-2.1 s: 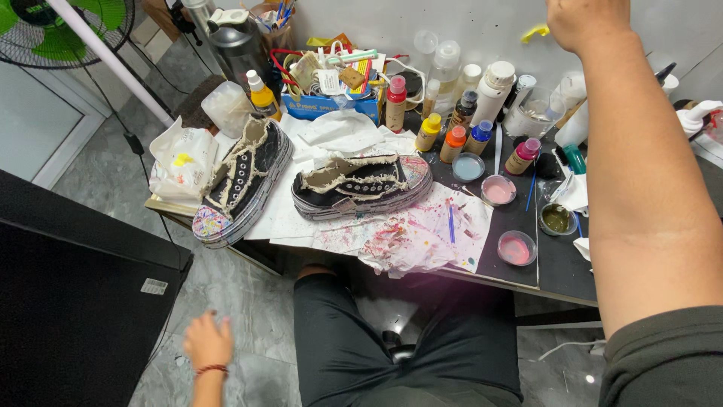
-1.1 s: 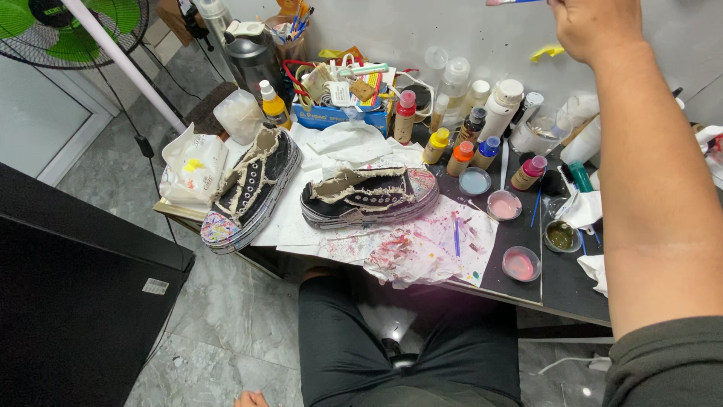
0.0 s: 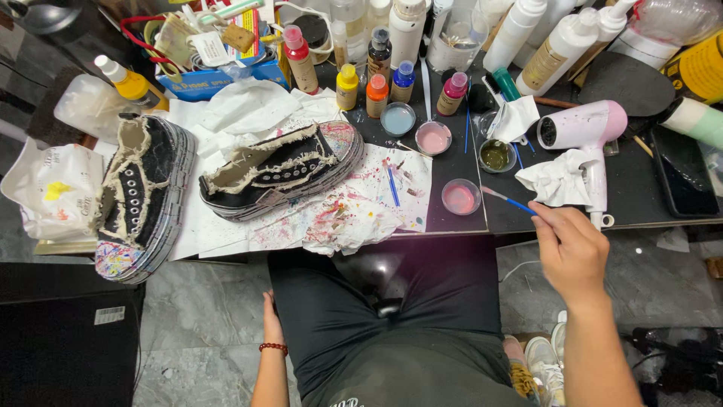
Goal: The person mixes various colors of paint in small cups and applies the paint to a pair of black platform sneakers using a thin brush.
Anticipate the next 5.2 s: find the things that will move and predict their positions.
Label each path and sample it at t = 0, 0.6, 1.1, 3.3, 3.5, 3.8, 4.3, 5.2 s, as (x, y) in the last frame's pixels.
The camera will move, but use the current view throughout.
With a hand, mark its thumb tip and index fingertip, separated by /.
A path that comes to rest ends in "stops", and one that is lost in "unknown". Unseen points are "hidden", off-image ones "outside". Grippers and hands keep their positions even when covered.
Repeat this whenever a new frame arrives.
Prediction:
long blue paintbrush: (531, 211) (541, 226) (535, 214) hidden hidden hidden (555, 232) (540, 211)
black platform sneaker: (280, 171) (280, 171) (280, 171) (282, 160) (284, 162) (286, 162) (289, 171) (269, 185)
left hand: (262, 289)/(280, 278) (273, 293)/(257, 286) (434, 278)/(423, 272) (228, 118)/(233, 132) (229, 120)/(234, 131) (231, 123)/(239, 133) (241, 137)/(241, 151) (216, 184)/(214, 181)
right hand: (537, 220)/(535, 207) (523, 292)/(532, 235) (553, 219)/(534, 214) unknown

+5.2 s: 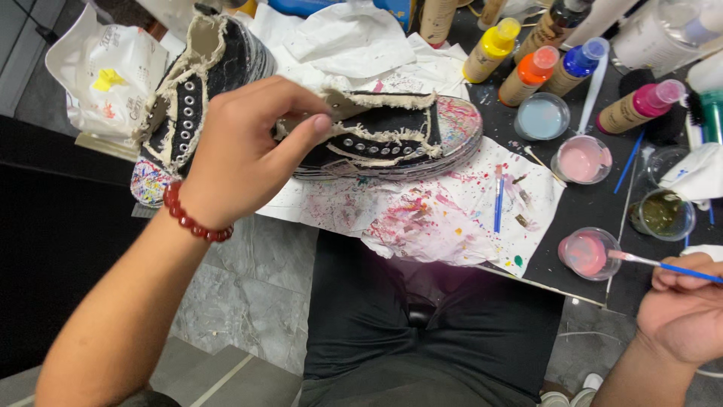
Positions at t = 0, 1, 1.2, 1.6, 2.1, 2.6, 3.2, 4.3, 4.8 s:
long blue paintbrush: (682, 270) outside outside outside outside (690, 296) (681, 299) outside (594, 393)
small clear cup of pink paint: (590, 253) (590, 253) (590, 253) (591, 235) (589, 256) (583, 261) (578, 262) (517, 334) (497, 340)
left hand: (324, 126)/(321, 120) (537, 299)/(534, 283) (566, 286)/(570, 244) (590, 268)/(609, 201) (596, 280)/(612, 234) (585, 279)/(612, 239) (580, 280)/(603, 239) (545, 357)/(527, 311) (523, 353)/(509, 316)
right hand: outside/(687, 300) outside/(716, 277) outside/(719, 275) outside outside (668, 278)/(666, 279) (662, 279)/(659, 282) (594, 378)/(602, 375) (569, 377)/(573, 376)

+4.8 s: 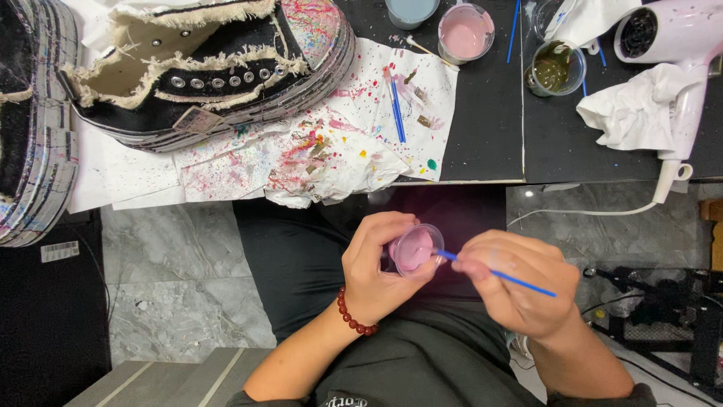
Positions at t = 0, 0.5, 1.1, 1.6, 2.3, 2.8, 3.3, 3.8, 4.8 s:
long blue paintbrush: (488, 270) (483, 288) (487, 286) (496, 281) (482, 282) (480, 283) (479, 285) (487, 276) (463, 300)
left hand: (434, 253)/(408, 222) (431, 256)/(401, 227) (436, 258)/(402, 227) (437, 260)/(402, 232) (436, 266)/(400, 231) (434, 270)/(401, 232) (434, 278)/(402, 231) (433, 284)/(409, 228) (430, 274)/(404, 226)
right hand: (464, 263)/(468, 261) (461, 267)/(464, 266) (460, 266)/(468, 260) (457, 272)/(467, 264) (456, 269)/(459, 265) (453, 268)/(459, 264) (449, 268)/(458, 264) (443, 269)/(456, 262) (435, 280)/(446, 272)

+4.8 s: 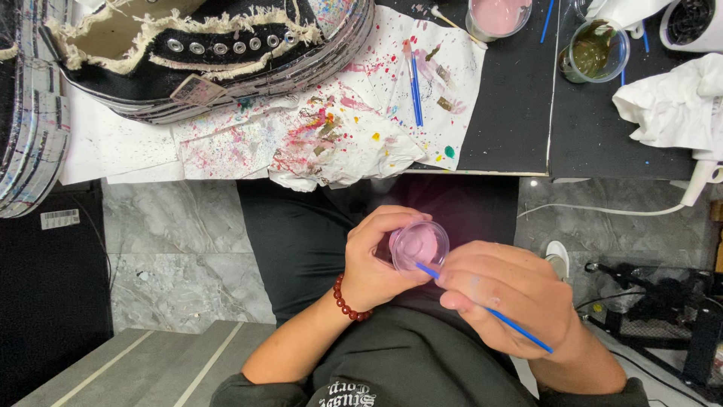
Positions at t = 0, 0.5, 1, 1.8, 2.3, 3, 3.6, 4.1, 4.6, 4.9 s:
long blue paintbrush: (479, 304) (479, 304) (495, 273) (461, 294) (465, 305) (477, 296) (459, 283) (455, 292) (450, 295) (468, 260)
small clear cup of pink paint: (419, 246) (421, 243) (411, 242) (412, 244) (406, 244) (399, 249) (395, 215) stops
left hand: (441, 270)/(418, 219) (442, 261)/(417, 217) (439, 255)/(401, 216) (431, 245)/(406, 218) (431, 251)/(402, 217) (427, 270)/(400, 222) (427, 233)/(397, 197) (426, 235)/(394, 195) (422, 242)/(389, 202) (422, 241)/(391, 202)
right hand: (451, 281)/(464, 273) (450, 279)/(464, 276) (459, 261)/(463, 260) (439, 272)/(441, 273) (438, 275)/(440, 275) (438, 281)/(444, 274) (445, 272)/(448, 271) (438, 274)/(438, 272) (429, 276)/(430, 275) (441, 261)/(439, 261)

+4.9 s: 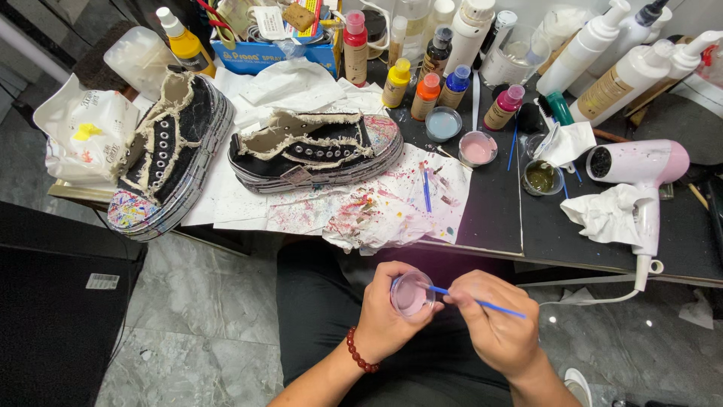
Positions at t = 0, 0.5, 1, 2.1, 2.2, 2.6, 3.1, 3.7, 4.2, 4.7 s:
long blue paintbrush: (470, 300) (519, 284) (567, 233) (559, 203) (560, 203) (559, 208) (556, 207) (556, 207) (556, 205) (571, 205)
small clear cup of pink paint: (412, 294) (443, 281) (486, 240) (507, 208) (507, 208) (507, 208) (507, 208) (507, 208) (507, 208) (523, 227)
left hand: (437, 306)/(414, 273) (473, 300)/(452, 256) (508, 260)/(487, 221) unknown
right hand: (451, 300)/(450, 302) (501, 276)/(496, 279) (567, 220)/(551, 231) (560, 192)/(546, 204) (560, 193)/(546, 205) (558, 197)/(545, 206) (555, 196)/(542, 205) (554, 197)/(542, 205) (557, 195)/(544, 204) (569, 193)/(551, 201)

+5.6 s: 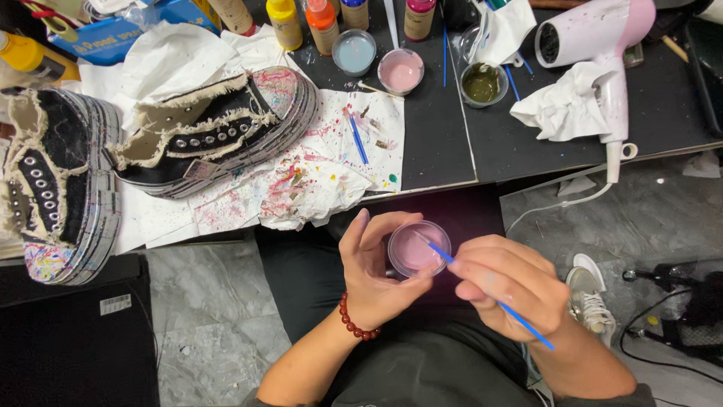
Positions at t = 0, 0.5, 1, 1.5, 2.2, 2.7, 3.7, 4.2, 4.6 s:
long blue paintbrush: (486, 292) (484, 321) (490, 349) (465, 345) (464, 332) (461, 309) (465, 300) (487, 271) (480, 288)
small clear cup of pink paint: (418, 249) (410, 275) (406, 289) (403, 281) (401, 282) (401, 280) (407, 274) (413, 270) (413, 270)
left hand: (433, 271)/(363, 212) (422, 298)/(349, 230) (417, 311)/(353, 242) (413, 292)/(353, 255) (409, 283)/(352, 263) (408, 290)/(342, 262) (419, 291)/(348, 254) (423, 295)/(361, 246) (423, 294)/(362, 248)
right hand: (454, 297)/(462, 269) (449, 334)/(453, 300) (439, 358)/(441, 317) (427, 329)/(439, 304) (428, 317)/(442, 303) (426, 305)/(435, 294) (433, 296)/(447, 290) (478, 261)/(464, 258) (474, 286)/(465, 276)

